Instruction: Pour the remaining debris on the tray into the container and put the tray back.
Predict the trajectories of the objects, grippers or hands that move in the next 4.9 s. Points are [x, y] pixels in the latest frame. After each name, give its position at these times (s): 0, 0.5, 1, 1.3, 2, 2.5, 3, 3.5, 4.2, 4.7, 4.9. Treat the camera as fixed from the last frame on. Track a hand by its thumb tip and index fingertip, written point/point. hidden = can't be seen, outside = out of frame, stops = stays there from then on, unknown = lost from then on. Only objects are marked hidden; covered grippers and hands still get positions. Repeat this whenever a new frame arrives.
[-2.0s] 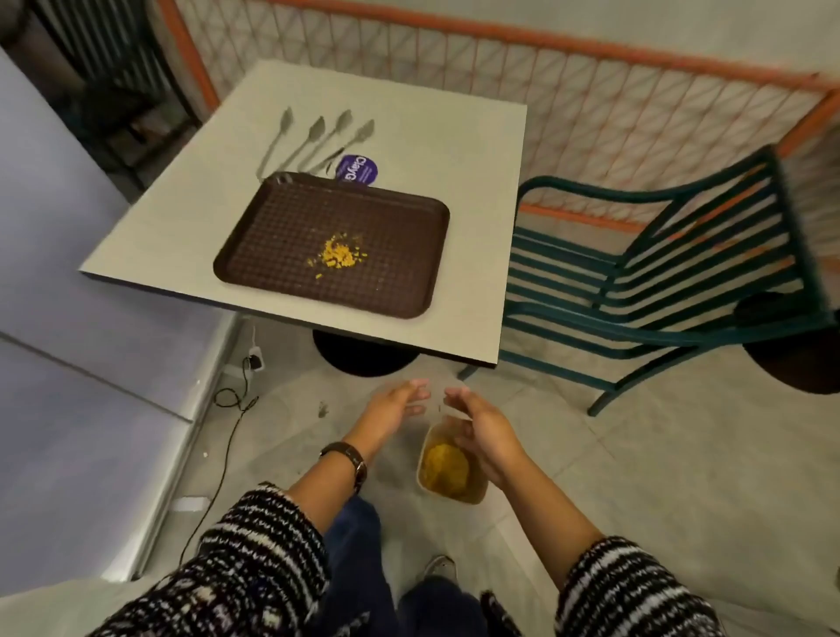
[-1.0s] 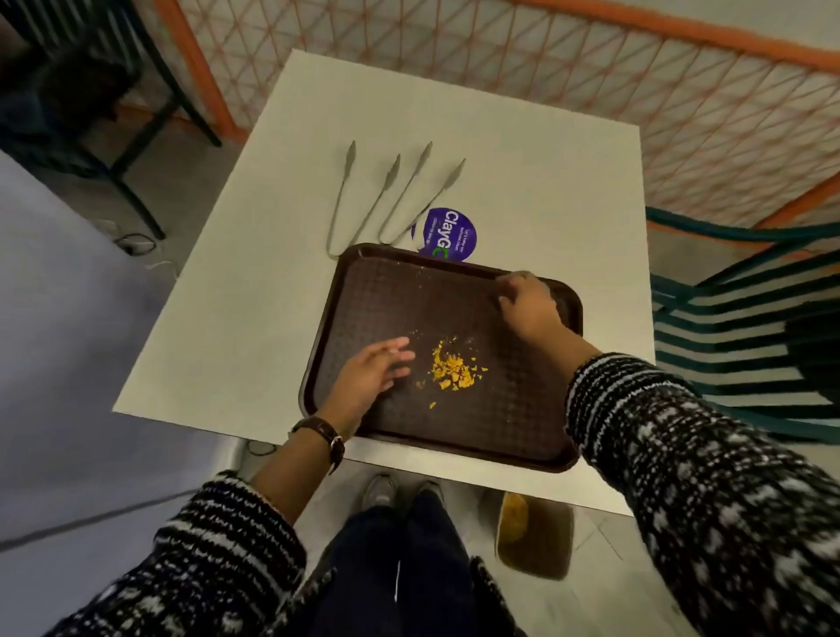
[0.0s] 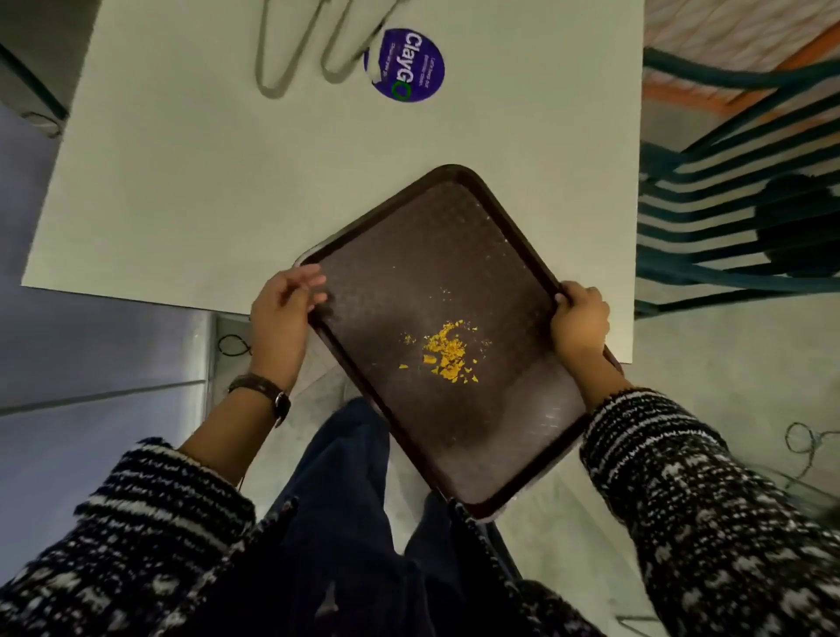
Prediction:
brown plastic tray: [459, 341] [552, 426] [661, 522] [681, 491] [594, 497] [561, 489] [553, 474] [548, 451] [624, 486] outside outside
left hand: [310, 288]/[321, 273] [463, 471]/[457, 448] [563, 538]/[564, 519] [585, 504]/[580, 487] [533, 517]/[527, 513] [498, 532]/[483, 519] [491, 523]/[484, 509] [490, 508]/[483, 491] [565, 558]/[558, 536] outside outside
right hand: [568, 294]/[564, 285] [658, 480]/[653, 470] [773, 613]/[762, 601] [784, 585]/[776, 574] [683, 518]/[677, 511] [637, 496]/[634, 487] [617, 473]/[618, 459] [606, 451]/[597, 434] [714, 480]/[690, 465] outside outside

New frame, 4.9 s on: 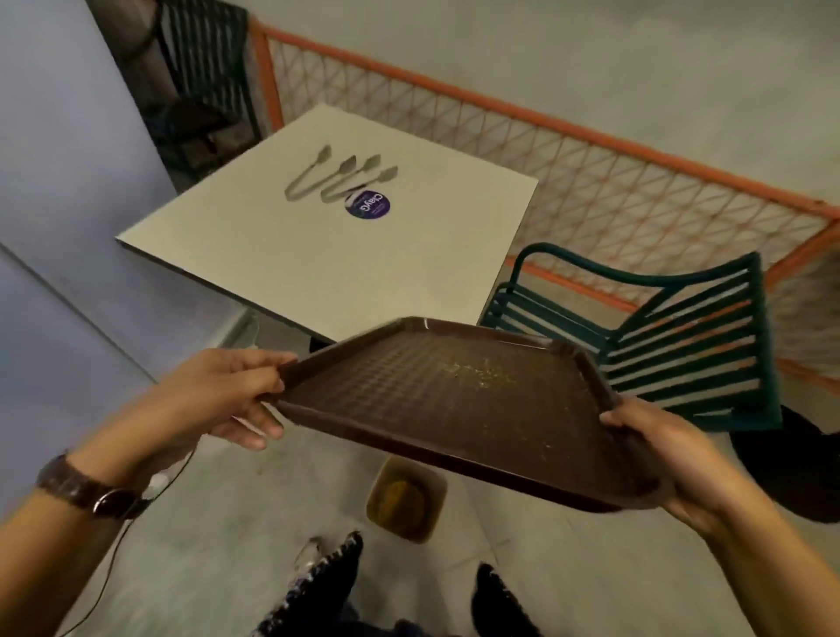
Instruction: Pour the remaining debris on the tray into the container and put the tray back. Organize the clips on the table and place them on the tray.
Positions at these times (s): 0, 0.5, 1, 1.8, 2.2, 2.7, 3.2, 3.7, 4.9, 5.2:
brown plastic tray: [472, 401] [355, 362] [357, 324] [379, 272] [405, 239] [430, 195] [442, 178] [445, 175] stops
left hand: [284, 383]/[309, 363] [229, 359]/[243, 345] [285, 385]/[262, 372] [280, 290]/[277, 278] [310, 251]/[316, 235] [350, 203]/[355, 190] [363, 184]/[373, 174] [366, 181]/[375, 172] [301, 186]/[291, 173] [311, 193]/[288, 180]
right hand: [597, 414]/[582, 402] [432, 403]/[441, 394] [356, 392]/[369, 390] [414, 351]/[459, 335] [433, 308]/[474, 300] [454, 253]/[491, 248] [464, 230]/[498, 225] [468, 226]/[502, 222] [327, 183]/[343, 190] [336, 171]/[350, 175]

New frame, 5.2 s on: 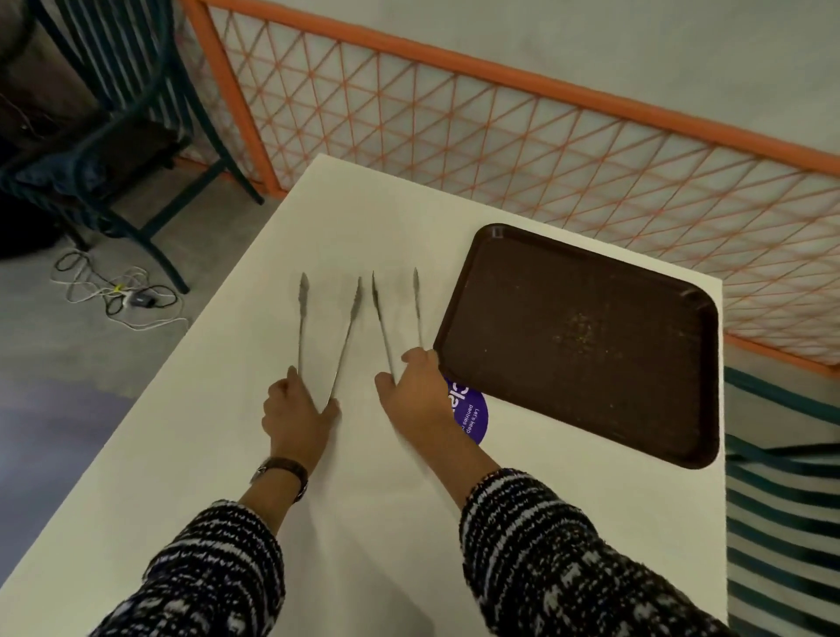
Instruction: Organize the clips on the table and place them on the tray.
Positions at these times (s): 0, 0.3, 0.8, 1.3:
metal tongs: [324, 348] [333, 347] [406, 334] [436, 332]
metal tongs: [402, 335] [502, 314] [615, 339] [624, 345]
left hand: [337, 401]/[289, 372] [349, 401]/[310, 377] [418, 390]/[382, 357] [448, 384]/[417, 352]
right hand: [383, 372]/[406, 360] [501, 369]/[519, 332] [611, 383]/[645, 351] [601, 384]/[646, 364]

